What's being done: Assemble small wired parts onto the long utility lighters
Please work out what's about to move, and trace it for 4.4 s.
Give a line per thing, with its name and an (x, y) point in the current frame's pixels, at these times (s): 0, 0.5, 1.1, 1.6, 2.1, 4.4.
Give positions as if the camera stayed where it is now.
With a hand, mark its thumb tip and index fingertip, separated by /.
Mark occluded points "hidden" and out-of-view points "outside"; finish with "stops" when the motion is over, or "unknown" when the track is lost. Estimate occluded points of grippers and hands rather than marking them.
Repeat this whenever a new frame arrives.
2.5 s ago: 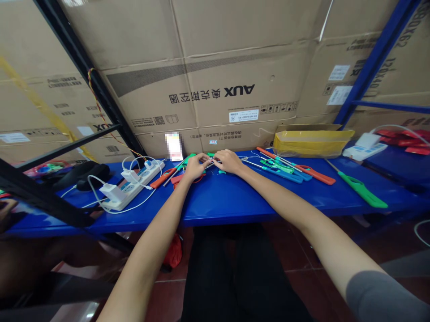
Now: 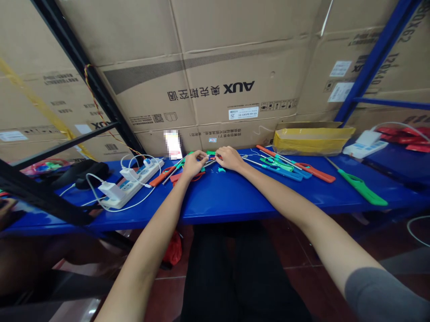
left hand: (208, 158)/(207, 158) (205, 160)/(207, 158) (213, 165)/(212, 163) (205, 161)/(211, 162) (202, 161)/(209, 160) (210, 169)/(211, 171)
right hand: (217, 157)/(216, 159) (217, 161)/(215, 163) (220, 165)/(217, 167) (218, 166)/(214, 168) (215, 168)/(210, 171) (219, 162)/(217, 164)

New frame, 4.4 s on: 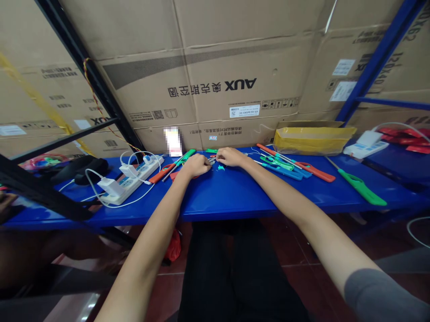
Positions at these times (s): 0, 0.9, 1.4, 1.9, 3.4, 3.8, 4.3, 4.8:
small green plastic part: (221, 167) (221, 167) (221, 167) (218, 164) (219, 158) stops

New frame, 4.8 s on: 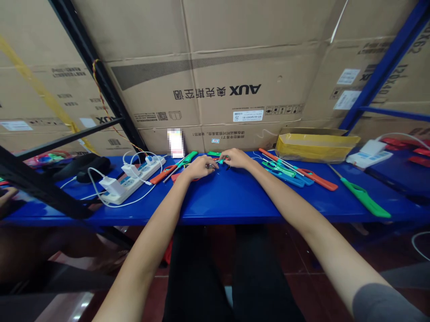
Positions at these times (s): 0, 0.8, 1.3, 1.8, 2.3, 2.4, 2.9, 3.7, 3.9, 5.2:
left hand: (213, 169)/(218, 169) (214, 165)/(213, 166) (213, 163)/(214, 162) (216, 163)/(214, 163) (212, 163)/(215, 161) (212, 163)/(215, 161) (215, 163)/(214, 161) (213, 160)/(214, 159) (213, 159)/(213, 160) (216, 161)/(214, 163)

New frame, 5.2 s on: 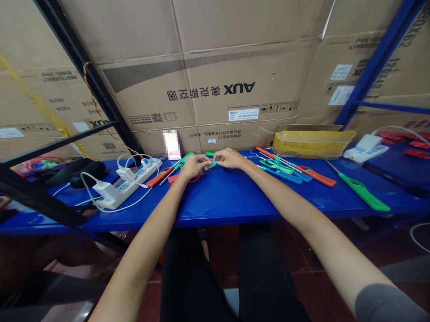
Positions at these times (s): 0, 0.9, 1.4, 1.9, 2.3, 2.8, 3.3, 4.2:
left hand: (213, 162)/(211, 164) (213, 162)/(212, 163) (205, 160)/(208, 161) (205, 166)/(210, 162) (207, 165)/(210, 165) (205, 166)/(210, 166) (211, 167)/(211, 170) (204, 152)/(203, 159)

